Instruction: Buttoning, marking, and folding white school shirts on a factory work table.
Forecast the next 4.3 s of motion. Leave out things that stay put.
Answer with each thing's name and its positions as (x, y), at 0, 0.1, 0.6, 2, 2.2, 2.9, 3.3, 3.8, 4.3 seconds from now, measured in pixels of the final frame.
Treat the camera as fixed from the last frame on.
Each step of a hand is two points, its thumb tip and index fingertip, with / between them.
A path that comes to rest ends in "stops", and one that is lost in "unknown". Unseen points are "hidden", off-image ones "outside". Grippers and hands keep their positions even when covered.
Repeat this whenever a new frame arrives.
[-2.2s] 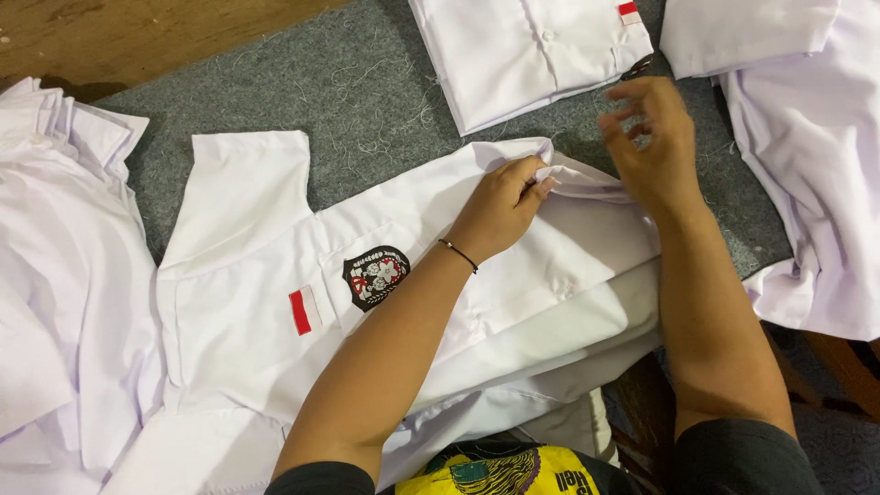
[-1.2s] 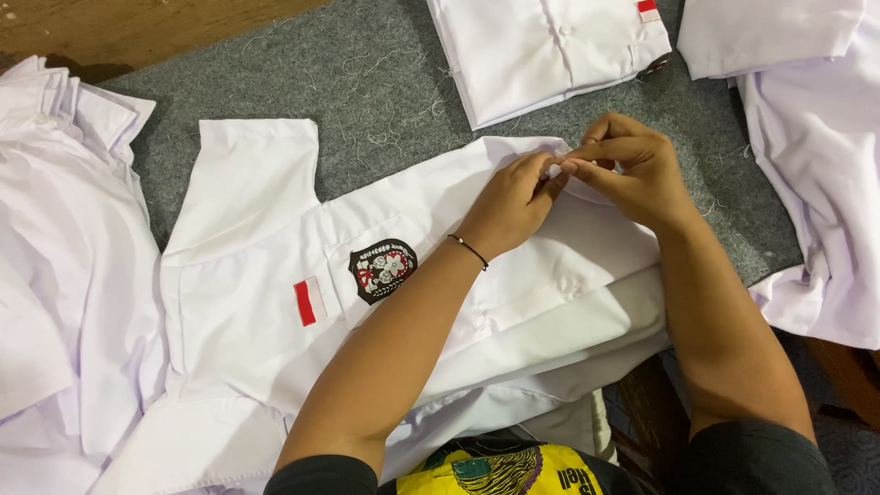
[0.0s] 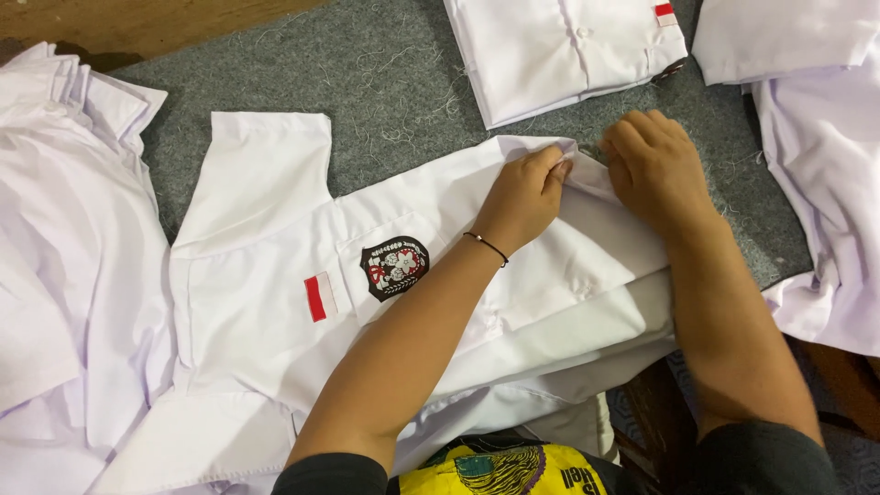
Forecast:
left hand: (567, 158)/(560, 178) (567, 165)/(553, 181) (577, 178)/(564, 189) (574, 209)/(587, 113) (559, 182)/(564, 95) (516, 160)/(514, 122) (504, 161)/(532, 133) (508, 159)/(528, 142) (506, 227)/(504, 184)
right hand: (612, 138)/(614, 150) (625, 122)/(629, 130) (584, 147)/(586, 140) (592, 156)/(607, 104) (601, 144)/(608, 111) (702, 60)/(689, 58) (625, 95)/(651, 99) (638, 84)/(647, 95) (643, 127)/(653, 134)

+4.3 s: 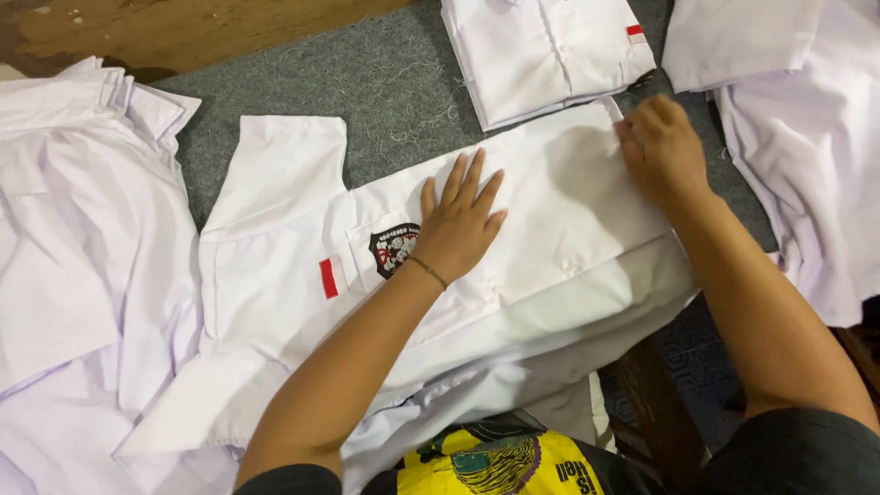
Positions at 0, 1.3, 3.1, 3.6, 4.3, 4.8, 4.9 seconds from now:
left hand: (502, 213)/(499, 176) (330, 336)/(298, 291) (324, 273)/(292, 237) (330, 286)/(308, 241) (287, 293)/(263, 256) (303, 369)/(287, 315) (302, 370)/(288, 317)
right hand: (619, 126)/(628, 132) (441, 289)/(425, 244) unknown

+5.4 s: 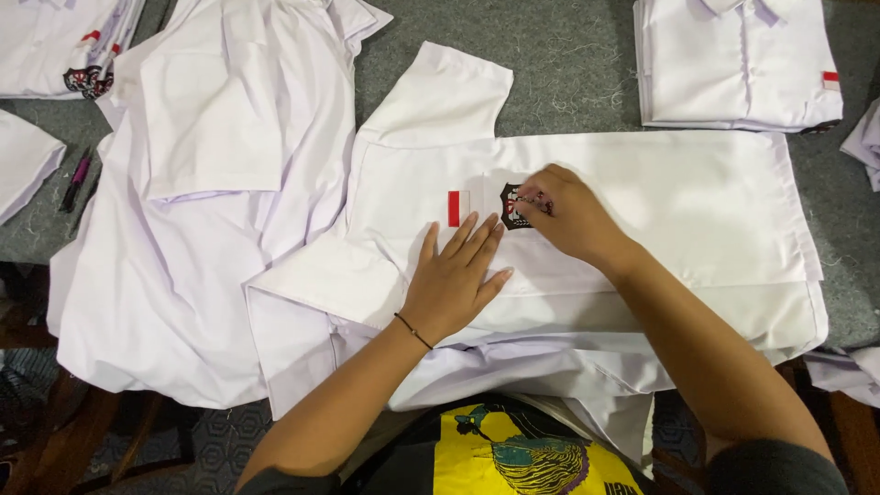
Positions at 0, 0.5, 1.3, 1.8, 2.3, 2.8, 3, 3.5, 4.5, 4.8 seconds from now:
right hand: (522, 209)/(523, 195) (493, 204)/(493, 201) (532, 91)/(534, 100) (505, 139)/(506, 137) (514, 119)/(513, 123) (552, 76)/(546, 88) (541, 90)/(538, 87) (496, 136)/(497, 134) (507, 126)/(511, 130) (507, 137)/(508, 136)

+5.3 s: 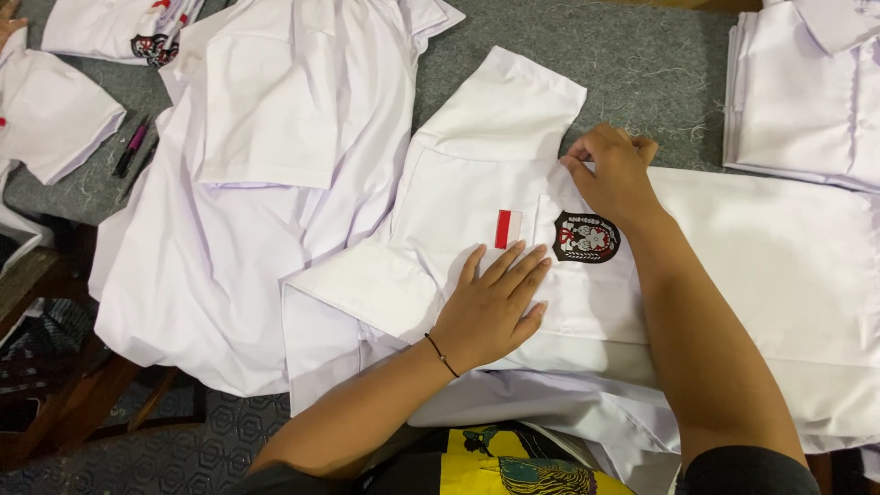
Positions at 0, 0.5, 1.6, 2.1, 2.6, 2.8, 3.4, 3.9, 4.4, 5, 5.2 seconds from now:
white school shirt with badge and flag patch: (591, 286) (591, 286) (591, 286) (591, 286) (591, 286) (591, 286) (591, 286) (595, 291) (592, 284) (636, 249) (643, 253)
left hand: (541, 306)/(548, 264) (541, 306)/(549, 264) (543, 308)/(550, 267) (548, 311)/(554, 268) (551, 315)/(556, 271) (550, 315)/(555, 272) (545, 325)/(551, 278) (431, 189)/(411, 147) (437, 147)/(429, 135) (465, 52)/(469, 18) (474, 39)/outside
right hand: (569, 163)/(572, 161) (572, 167)/(577, 164) (611, 218)/(613, 215) (650, 268)/(653, 265) (662, 348)/(662, 338) (676, 341)/(672, 338) (702, 345)/(704, 350) outside outside outside outside

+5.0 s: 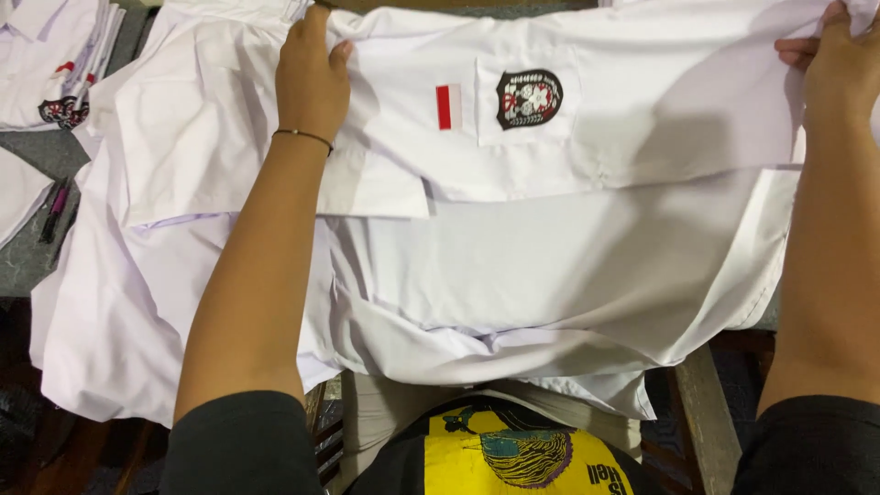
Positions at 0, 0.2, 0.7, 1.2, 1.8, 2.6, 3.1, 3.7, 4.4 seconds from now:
white school shirt with badge and flag patch: (543, 193) (550, 195) (532, 225) (532, 225) (532, 225) (532, 225) (539, 230) (551, 235) (548, 232)
left hand: (340, 47)/(333, 16) (344, 35)/outside (452, 196)/(455, 142) (473, 341)/(475, 273) (470, 334)/(469, 273) stops
right hand: (843, 10)/outside (836, 21)/(848, 4) (629, 221)/(630, 199) (611, 288)/(613, 267) (713, 244)/(710, 241) (793, 283)/(796, 307) (790, 312)/(803, 315) (818, 307)/(836, 278) (872, 260)/(869, 266)

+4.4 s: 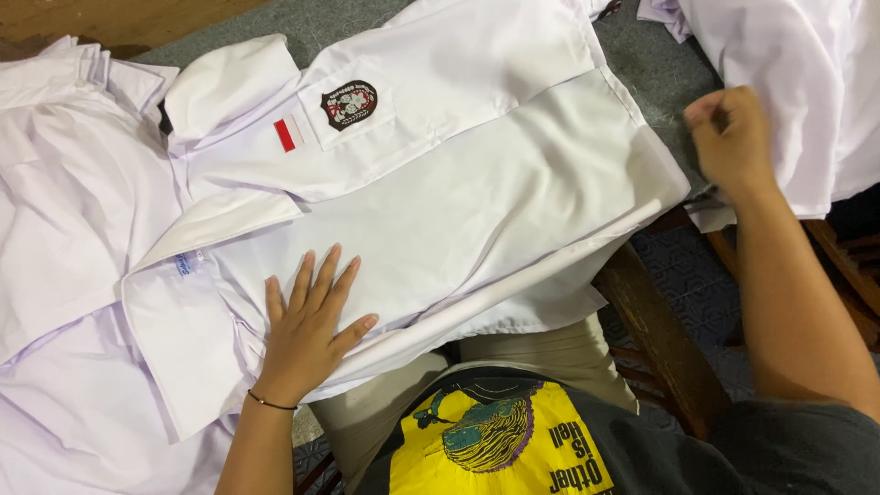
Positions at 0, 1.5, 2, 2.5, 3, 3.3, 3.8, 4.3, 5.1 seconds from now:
white school shirt with badge and flag patch: (413, 197) (413, 197) (407, 190) (395, 203) (399, 207) (405, 201) (396, 203) (393, 209) (389, 217)
left hand: (372, 318)/(357, 261) (373, 316)/(357, 259) (295, 356)/(287, 327) (180, 381)/(114, 350) (148, 412)/(82, 373) (215, 362)/(202, 329) (262, 384)/(271, 375) (256, 403)/(276, 386) (159, 444)/(132, 444)
right hand: (694, 110)/(693, 116) (673, 112)/(676, 129) (608, 159)/(605, 134) (605, 155)/(604, 134) (609, 153)/(607, 135) (527, 188)/(515, 169) (380, 315)/(368, 306) (298, 360)/(284, 359) (311, 368)/(305, 360)

